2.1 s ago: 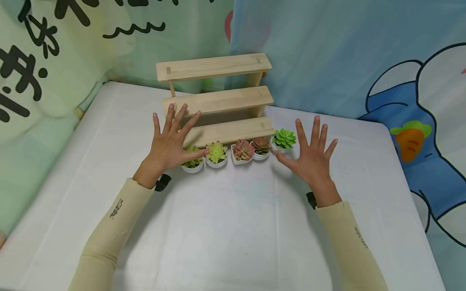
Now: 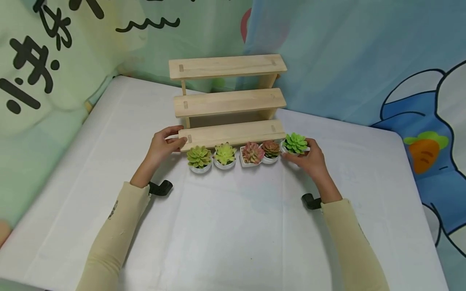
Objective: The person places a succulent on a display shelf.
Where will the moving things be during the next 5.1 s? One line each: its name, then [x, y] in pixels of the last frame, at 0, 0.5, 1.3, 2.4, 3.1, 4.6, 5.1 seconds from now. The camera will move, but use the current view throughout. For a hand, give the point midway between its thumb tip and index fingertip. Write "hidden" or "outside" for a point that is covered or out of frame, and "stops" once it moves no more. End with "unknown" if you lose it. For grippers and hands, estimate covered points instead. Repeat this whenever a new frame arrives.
bright green succulent in round white pot: [294, 145] [295, 146] [309, 132] [289, 94] [281, 65] [266, 55] [266, 53]
right hand: [305, 146] [305, 146] [317, 131] [298, 98] [290, 70] [277, 62] [285, 72]

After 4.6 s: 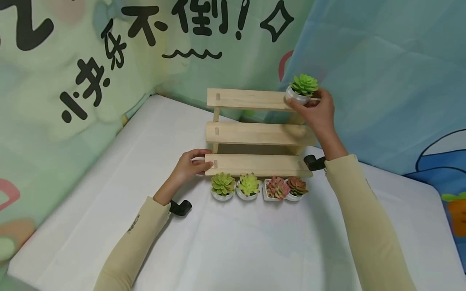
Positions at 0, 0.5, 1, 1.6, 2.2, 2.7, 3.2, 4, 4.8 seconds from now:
red-brown succulent in round white pot: [296, 188] [296, 188] [296, 188] [296, 188] [296, 188] [297, 189] [297, 188] [305, 186] [308, 159]
right hand: [311, 98] [319, 108] [325, 136] [325, 161] [314, 183] [309, 189] [309, 188] [317, 186] [318, 160]

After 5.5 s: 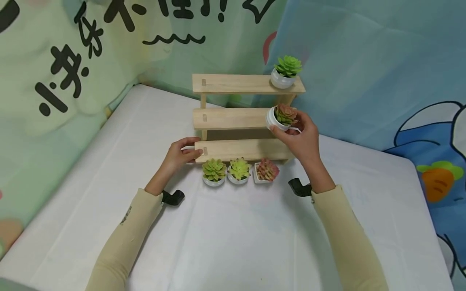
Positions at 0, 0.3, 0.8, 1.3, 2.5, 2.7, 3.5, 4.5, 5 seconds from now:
red-brown succulent in round white pot: [282, 118] [276, 106] [264, 90] [254, 79] [241, 73] stops
right hand: [292, 120] [287, 109] [276, 96] [267, 85] [254, 77] [254, 77] [253, 79] [269, 96] [279, 118]

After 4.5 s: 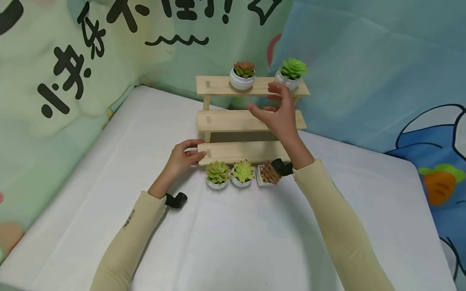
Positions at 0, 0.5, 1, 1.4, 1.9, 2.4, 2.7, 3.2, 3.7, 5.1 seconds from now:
pink succulent in square white pot: [268, 175] [268, 175] [268, 175] [268, 175] [270, 174] [270, 173] [271, 173] [275, 171] [280, 164] [268, 119]
right hand: [273, 98] [283, 120] [289, 146] [287, 162] [282, 173] [282, 173] [282, 172] [285, 170] [290, 163] [276, 120]

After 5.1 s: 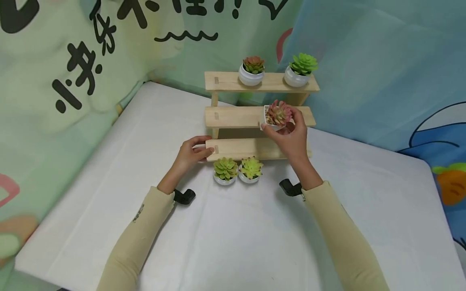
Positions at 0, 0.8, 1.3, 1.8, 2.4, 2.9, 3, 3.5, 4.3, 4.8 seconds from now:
pink succulent in square white pot: [277, 116] [255, 105] [247, 104] stops
right hand: [285, 117] [266, 106] [258, 106] [257, 107] [259, 109] [267, 113] [269, 115] [274, 124] [277, 151] [272, 166]

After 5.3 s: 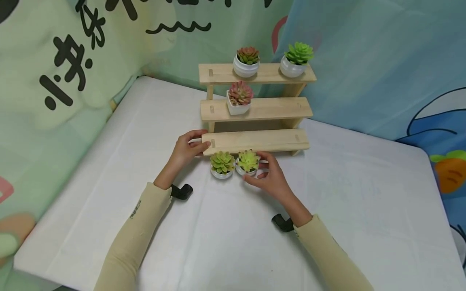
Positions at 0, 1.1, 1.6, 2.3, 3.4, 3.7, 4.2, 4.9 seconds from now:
yellow-green succulent in round white pot: [248, 162] [248, 163] [249, 164] [263, 158] [288, 135] [289, 127] [291, 116] [289, 105]
right hand: [264, 163] [263, 164] [265, 165] [278, 160] [299, 138] [301, 130] [303, 119] [301, 109]

